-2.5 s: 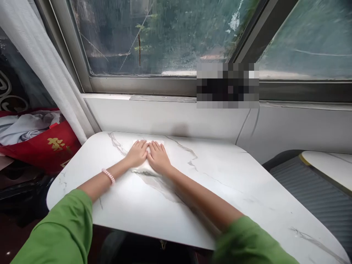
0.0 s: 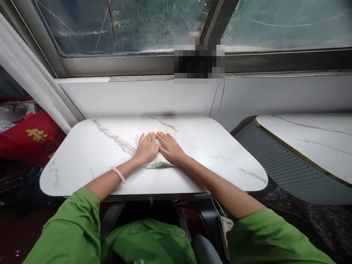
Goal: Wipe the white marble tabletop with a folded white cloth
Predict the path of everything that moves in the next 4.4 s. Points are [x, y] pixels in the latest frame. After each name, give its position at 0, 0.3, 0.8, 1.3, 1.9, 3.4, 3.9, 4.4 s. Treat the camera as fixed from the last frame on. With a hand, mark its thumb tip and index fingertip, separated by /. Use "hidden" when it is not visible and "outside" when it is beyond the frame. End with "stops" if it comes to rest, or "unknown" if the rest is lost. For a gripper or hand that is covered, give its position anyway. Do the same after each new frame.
folded white cloth: [157, 152] [169, 169] [179, 166] [174, 130] [174, 125] [199, 135] [195, 123] [229, 163]
left hand: [156, 144]/[157, 135] [168, 158]/[168, 147] [181, 159]/[181, 147] [174, 123]/[174, 117] [174, 119]/[174, 115] [201, 129]/[201, 121] [197, 119]/[197, 113] [241, 159]/[234, 144]
right hand: [159, 146]/[155, 135] [171, 160]/[165, 146] [183, 161]/[178, 144] [177, 125]/[172, 118] [175, 121]/[172, 115] [203, 129]/[197, 120] [199, 121]/[194, 113] [240, 157]/[229, 142]

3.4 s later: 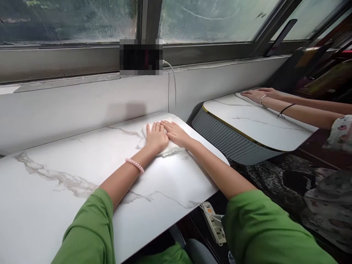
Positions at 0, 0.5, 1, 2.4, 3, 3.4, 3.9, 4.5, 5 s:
folded white cloth: [164, 140] [157, 127] [198, 166] [164, 125] [179, 144] [194, 176] [174, 155] [148, 129] [155, 144]
left hand: [164, 134]/[162, 125] [158, 124]/[156, 117] [207, 161]/[196, 145] [166, 118]/[163, 112] [183, 142]/[178, 130] [203, 173]/[194, 155] [177, 150]/[173, 137] [148, 123]/[145, 117] [157, 140]/[154, 130]
right hand: [166, 133]/[158, 124] [160, 124]/[154, 116] [204, 158]/[192, 144] [167, 117]/[161, 111] [184, 140]/[177, 129] [202, 172]/[195, 154] [178, 149]/[170, 137] [149, 123]/[145, 116] [159, 139]/[153, 130]

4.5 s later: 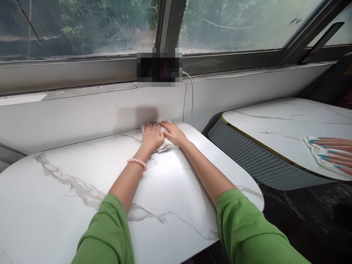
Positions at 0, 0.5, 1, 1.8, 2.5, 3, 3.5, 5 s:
folded white cloth: [161, 138] [169, 154] [186, 211] [144, 149] [143, 146] [155, 209] [148, 249] [123, 239]
left hand: [162, 132]/[159, 125] [172, 151]/[168, 140] [192, 211]/[183, 184] [142, 144]/[143, 135] [141, 141]/[140, 133] [156, 201]/[153, 179] [149, 235]/[147, 203] [120, 222]/[122, 201]
right hand: [163, 131]/[158, 124] [174, 150]/[168, 139] [192, 207]/[182, 183] [148, 143]/[143, 135] [146, 140]/[141, 133] [160, 200]/[151, 177] [149, 230]/[137, 202] [123, 225]/[116, 201]

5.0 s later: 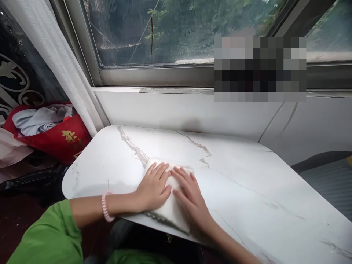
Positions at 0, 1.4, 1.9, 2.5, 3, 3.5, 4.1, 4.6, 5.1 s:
folded white cloth: [169, 197] [151, 144] [130, 190] [130, 143] [128, 142] [88, 181] [103, 152] [114, 139] [110, 170]
left hand: [170, 185]/[173, 174] [151, 137]/[153, 132] [130, 180]/[136, 166] [131, 135]/[135, 132] [127, 135]/[132, 130] [87, 177]/[93, 161] [107, 144]/[110, 137] [116, 134]/[120, 128] [112, 164]/[117, 151]
right hand: [173, 187]/[169, 171] [153, 140]/[154, 131] [129, 188]/[131, 166] [131, 138]/[134, 129] [128, 136]/[130, 129] [85, 175]/[92, 158] [104, 146]/[105, 136] [116, 134]/[116, 126] [111, 165]/[112, 151]

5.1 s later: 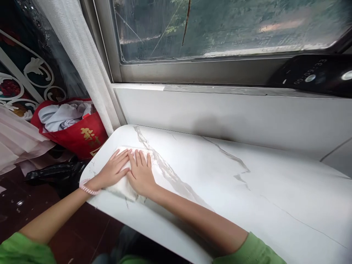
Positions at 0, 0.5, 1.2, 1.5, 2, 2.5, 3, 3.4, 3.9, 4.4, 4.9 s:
folded white cloth: [127, 175] [141, 180] [171, 141] [176, 153] [210, 225] [208, 169] [209, 150] [240, 199] [301, 263] [267, 172] [262, 160]
left hand: [130, 168]/[135, 154] [140, 173]/[147, 160] [173, 134]/[176, 130] [177, 147]/[180, 139] [217, 225]/[225, 202] [215, 161]/[218, 151] [216, 147]/[218, 139] [252, 194]/[248, 175] outside/[316, 233] [276, 166]/[276, 154] [272, 155]/[272, 146]
right hand: [128, 169]/[129, 153] [143, 174]/[140, 156] [176, 134]/[171, 126] [182, 148]/[176, 137] [218, 220]/[206, 191] [213, 160]/[209, 145] [216, 147]/[212, 136] [250, 192]/[240, 169] [318, 260]/[299, 220] [278, 166]/[262, 150] [277, 156]/[261, 143]

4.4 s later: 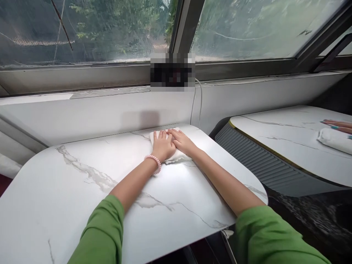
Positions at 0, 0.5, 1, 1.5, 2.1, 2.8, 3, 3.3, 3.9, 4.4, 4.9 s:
folded white cloth: [171, 147] [167, 140] [212, 179] [231, 189] [193, 142] [194, 147] [206, 164] [220, 192] [196, 175] [169, 140] [168, 143]
left hand: [172, 142]/[171, 133] [169, 135]/[168, 129] [225, 179]/[212, 160] [251, 192]/[232, 166] [200, 138]/[193, 128] [202, 146]/[195, 133] [214, 162]/[205, 145] [232, 194]/[220, 169] [203, 174]/[199, 155] [173, 137]/[172, 130] [173, 140]/[170, 131]
right hand: [174, 141]/[165, 133] [172, 134]/[163, 128] [215, 168]/[201, 156] [233, 176]/[216, 165] [197, 135]/[187, 127] [200, 142]/[189, 133] [212, 156]/[199, 145] [229, 185]/[213, 168] [203, 167]/[191, 156] [174, 134]/[167, 129] [173, 136]/[165, 132]

